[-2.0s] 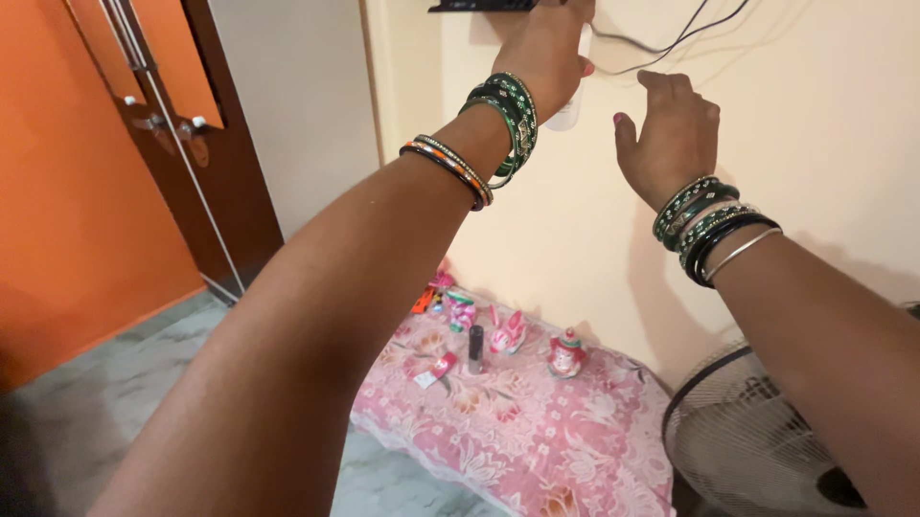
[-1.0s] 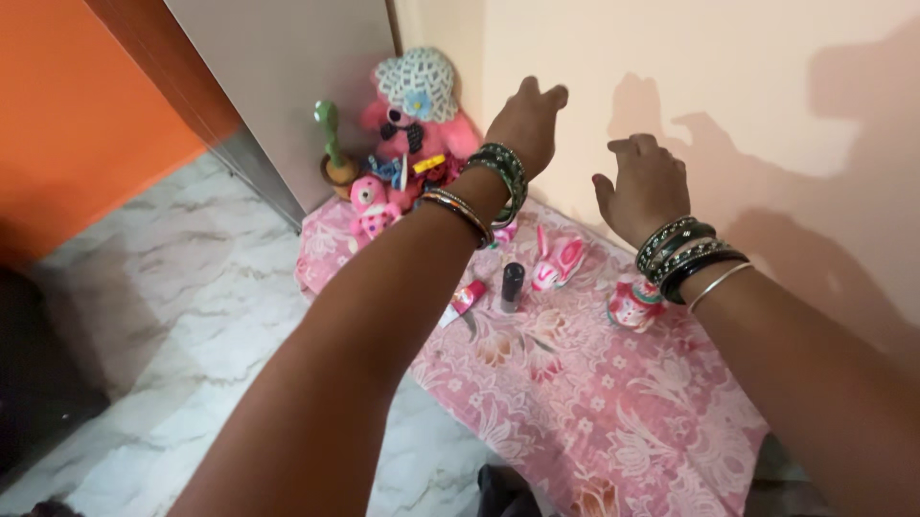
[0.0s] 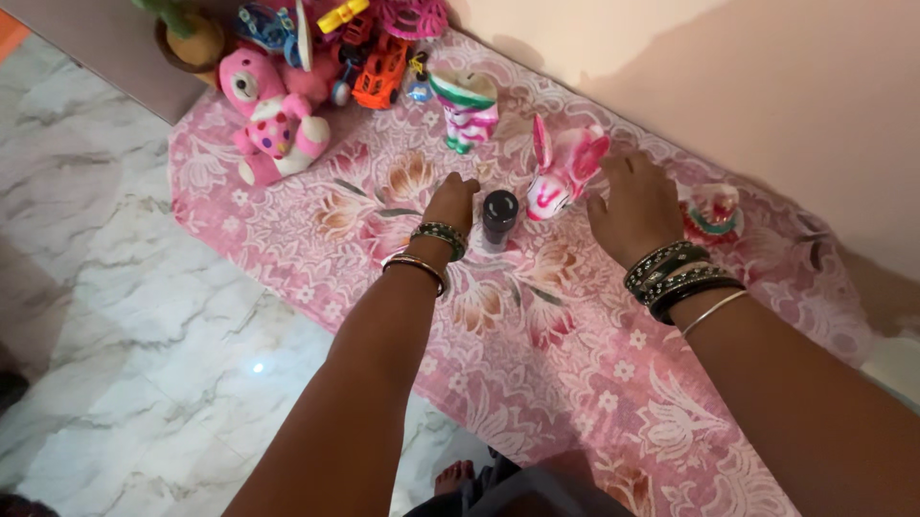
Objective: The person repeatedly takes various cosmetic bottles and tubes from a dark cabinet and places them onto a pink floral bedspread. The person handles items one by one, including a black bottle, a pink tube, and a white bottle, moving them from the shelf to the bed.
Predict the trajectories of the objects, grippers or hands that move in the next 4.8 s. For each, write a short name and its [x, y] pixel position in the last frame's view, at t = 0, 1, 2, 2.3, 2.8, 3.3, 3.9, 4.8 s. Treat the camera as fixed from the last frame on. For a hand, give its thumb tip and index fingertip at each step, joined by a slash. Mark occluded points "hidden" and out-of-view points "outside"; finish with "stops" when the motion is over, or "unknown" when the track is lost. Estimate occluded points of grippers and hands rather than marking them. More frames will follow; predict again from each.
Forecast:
left hand: [460, 204]/[476, 189] outside unknown
right hand: [592, 199]/[604, 164] outside unknown

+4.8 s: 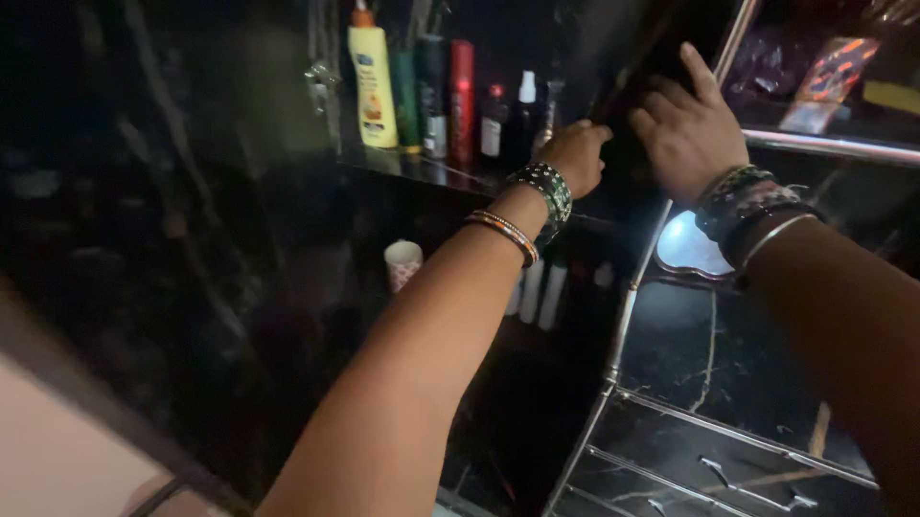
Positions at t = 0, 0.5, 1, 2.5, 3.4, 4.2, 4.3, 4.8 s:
left hand: [597, 161]/[611, 131] [623, 201]/[640, 178] [603, 184]/[604, 167] unknown
right hand: [639, 138]/[636, 112] [636, 147]/[627, 131] [649, 134]/[636, 120] unknown

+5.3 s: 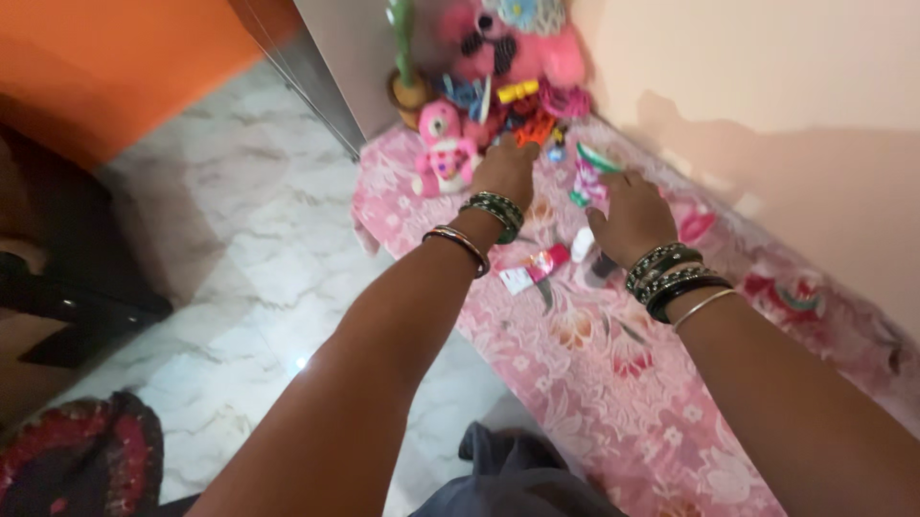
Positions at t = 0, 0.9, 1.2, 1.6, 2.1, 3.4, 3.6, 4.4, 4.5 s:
left hand: [521, 168]/[534, 156] [511, 229]/[522, 221] [543, 209]/[541, 183] [636, 111]/[621, 92] unknown
right hand: [592, 215]/[603, 180] [588, 218]/[594, 185] [591, 213]/[597, 180] [663, 172]/[679, 114] unknown

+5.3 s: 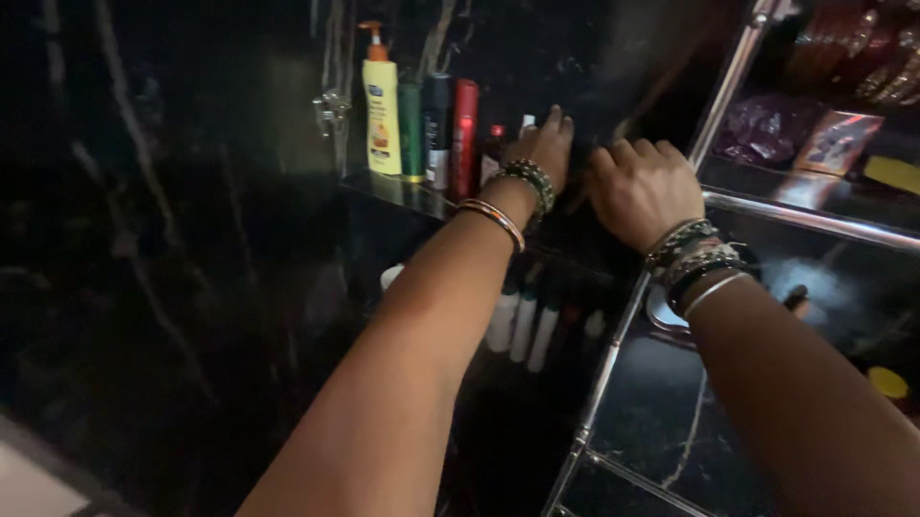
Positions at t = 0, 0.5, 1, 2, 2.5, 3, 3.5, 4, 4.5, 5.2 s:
beige cosmetic bottle with tall clear cap: hidden hidden hidden [558, 183] [573, 121] hidden hidden hidden hidden hidden
left hand: [553, 153]/[563, 121] [552, 146]/[554, 128] [550, 180]/[568, 138] [552, 171]/[559, 70] [565, 80]/outside outside unknown
right hand: [589, 175]/[608, 170] [590, 178]/[611, 174] [590, 182]/[613, 182] [593, 182]/[618, 178] [540, 123]/[604, 7] unknown

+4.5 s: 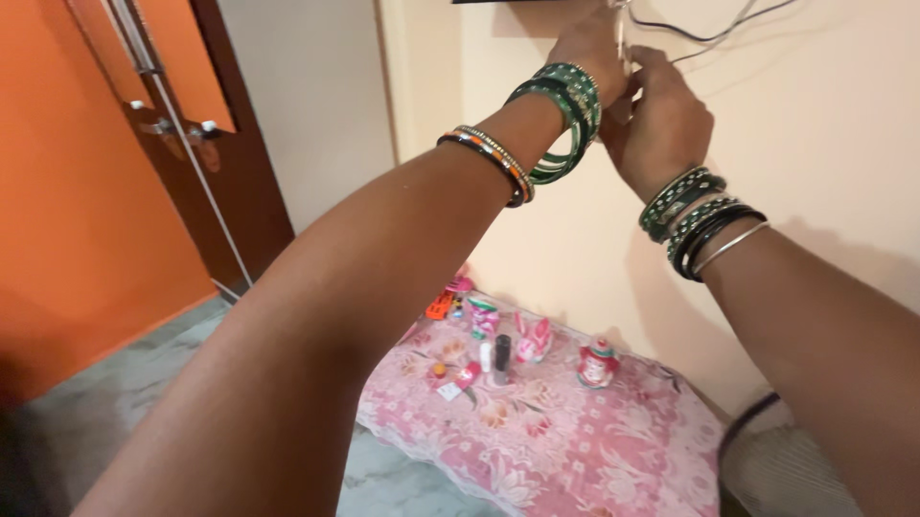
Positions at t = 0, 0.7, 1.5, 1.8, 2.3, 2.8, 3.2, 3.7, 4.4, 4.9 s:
beige cosmetic bottle with tall clear cap: [622, 46] [447, 116] [429, 307] [431, 339] [429, 353] [432, 371] [435, 387] [435, 387] hidden hidden
left hand: [626, 49]/[618, 20] [448, 134]/[438, 116] [427, 311]/[417, 292] [429, 334]/[422, 323] [425, 349]/[422, 338] [436, 353]/[417, 319] [455, 277]/[439, 241] [521, 187]/[519, 135] [741, 112]/[776, 13] outside
right hand: [597, 108]/[633, 53] [450, 168]/[460, 130] [444, 318]/[452, 302] [442, 330]/[450, 316] [443, 332]/[448, 319] [449, 319]/[455, 308] [458, 285]/[465, 269] [525, 197]/[539, 176] [731, 127]/[782, 76] outside

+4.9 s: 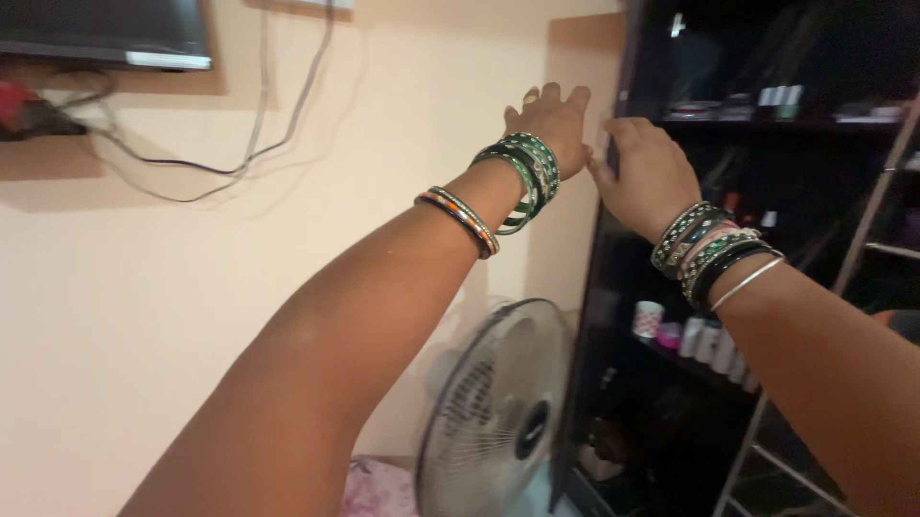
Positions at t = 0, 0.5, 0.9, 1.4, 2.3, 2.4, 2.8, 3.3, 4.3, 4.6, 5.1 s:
left hand: [591, 156]/[583, 98] [726, 147]/[725, 93] [794, 151]/[790, 103] [810, 162]/[810, 121] [784, 174]/[781, 152] [779, 178]/[782, 153] [778, 195]/[784, 181] [796, 214]/[806, 194] [793, 225]/[800, 203] [803, 203]/[807, 171] [774, 176]/[777, 138]
right hand: [591, 158]/[609, 121] [765, 166]/[794, 122] [841, 181]/[868, 139] [833, 196]/[855, 163] [812, 183]/[811, 161] [810, 182]/[810, 164] [818, 192]/[824, 181] [824, 206]/[842, 200] [824, 211]/[846, 206] [821, 209]/[843, 206] [798, 206]/[807, 176]

